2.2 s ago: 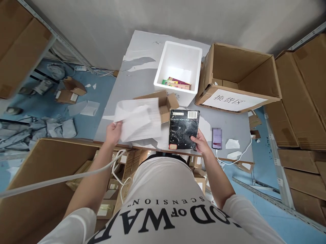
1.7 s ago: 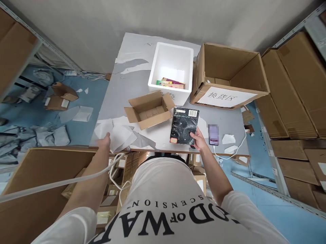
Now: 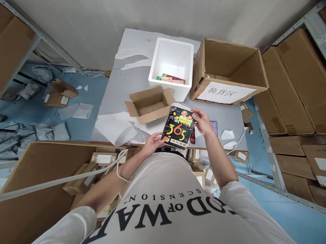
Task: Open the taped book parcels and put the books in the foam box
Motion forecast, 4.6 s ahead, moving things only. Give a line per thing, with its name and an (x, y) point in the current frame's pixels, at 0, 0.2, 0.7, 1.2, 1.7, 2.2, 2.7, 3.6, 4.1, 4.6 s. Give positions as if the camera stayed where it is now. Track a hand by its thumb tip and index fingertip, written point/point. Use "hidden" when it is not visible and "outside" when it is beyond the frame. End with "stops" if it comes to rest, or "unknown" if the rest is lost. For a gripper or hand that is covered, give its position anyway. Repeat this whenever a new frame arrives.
black 365 book: (179, 127) (179, 125) (181, 124) (174, 117) (174, 120) (176, 123) (175, 120) (182, 62) (170, 77) (171, 78)
left hand: (165, 141)/(163, 135) (163, 139)/(160, 134) (163, 136)/(162, 132) (165, 135)/(165, 133) (163, 133)/(161, 135) (163, 134)/(158, 129) (168, 140)/(169, 142) (151, 136)/(151, 135) (147, 128)/(144, 122) (148, 126)/(147, 121)
right hand: (192, 115)/(191, 111) (197, 113)/(194, 109) (189, 110)/(185, 101) (183, 102)/(183, 104) (183, 104)/(183, 107) (187, 107)/(181, 107) (183, 102)/(180, 106) (191, 61)/(188, 65) (180, 76)/(180, 77) (166, 118)/(167, 111)

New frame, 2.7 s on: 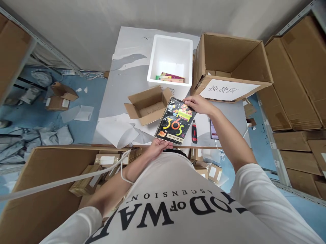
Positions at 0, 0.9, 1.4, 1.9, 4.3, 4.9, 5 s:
black 365 book: (176, 121) (181, 60) (169, 76) stops
small open cardboard box: (148, 106) (148, 106) (150, 105) (150, 105) (165, 118) stops
red and black utility knife: (194, 132) (194, 132) (194, 132) (194, 132) (185, 109) (163, 116) (163, 116)
left hand: (170, 142)/(170, 143) (152, 137)/(153, 136) (148, 129)/(145, 123) (149, 127)/(148, 121) (158, 121)/(152, 119) stops
right hand: (184, 103)/(181, 106) (191, 58)/(187, 63) (179, 75)/(179, 75) (167, 118)/(168, 111) (185, 119)/(185, 108) (168, 119)/(159, 115) (170, 119)/(160, 115)

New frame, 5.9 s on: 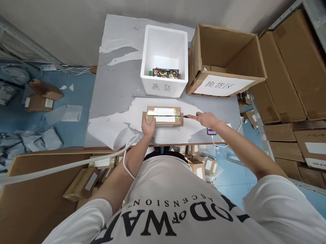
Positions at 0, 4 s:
red and black utility knife: (191, 117) (196, 130)
left hand: (155, 118)/(151, 119) (202, 149)/(199, 144)

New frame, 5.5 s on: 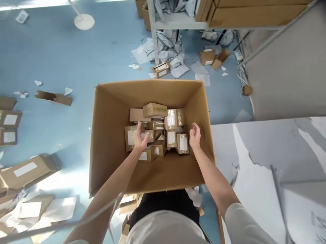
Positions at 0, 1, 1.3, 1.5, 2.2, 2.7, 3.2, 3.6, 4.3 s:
taped cardboard parcel: (155, 110) (155, 112) (161, 114) (168, 120) outside outside outside outside outside
left hand: (149, 135)/(141, 122) (148, 116)/(146, 113) (151, 120)/(148, 113) (151, 130)/(148, 117) (225, 231)/(228, 186) outside/(270, 228) (250, 238)/(260, 214) (246, 219)/(246, 209) (258, 218)/(242, 210)
right hand: (192, 130)/(194, 123) (168, 113)/(166, 112) (175, 116)/(175, 113) (187, 128)/(186, 121) outside/(259, 236) outside unknown

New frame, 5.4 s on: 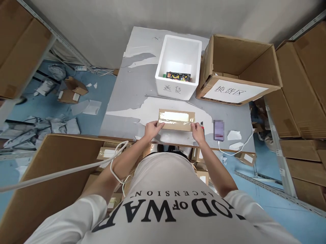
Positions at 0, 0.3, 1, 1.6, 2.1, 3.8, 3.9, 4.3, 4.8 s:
red and black utility knife: (202, 127) (202, 127) (202, 127) (202, 127) (202, 127) (203, 116) (196, 116) (168, 120) (175, 121)
taped cardboard parcel: (176, 120) (175, 126) (175, 127) (174, 127) (173, 127) (175, 124) stops
left hand: (163, 125)/(161, 126) (164, 129)/(161, 131) (161, 137)/(162, 132) (161, 126)/(159, 133) (158, 137)/(158, 131) (168, 134)/(167, 126) (168, 136)/(171, 131) (167, 132)/(172, 129) (166, 132)/(172, 129)
right hand: (191, 124)/(192, 128) (189, 128)/(190, 132) (185, 138)/(187, 132) (186, 129)/(188, 134) (187, 139)/(188, 134) (204, 124)/(206, 117) unknown

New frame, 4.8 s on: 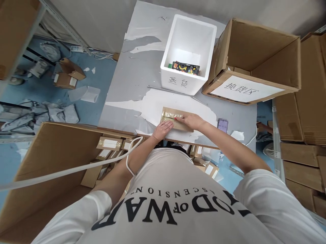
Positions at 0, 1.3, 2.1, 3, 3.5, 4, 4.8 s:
red and black utility knife: (179, 118) (201, 131) hidden (198, 131) (193, 104) (201, 119) (200, 130)
left hand: (169, 128)/(174, 126) (179, 131)/(180, 111) (179, 131)/(180, 111) (167, 107)/(167, 106) (167, 132)/(165, 128) (166, 122)/(162, 117) (169, 105)/(167, 104)
right hand: (184, 122)/(177, 120) (201, 134)/(202, 127) unknown

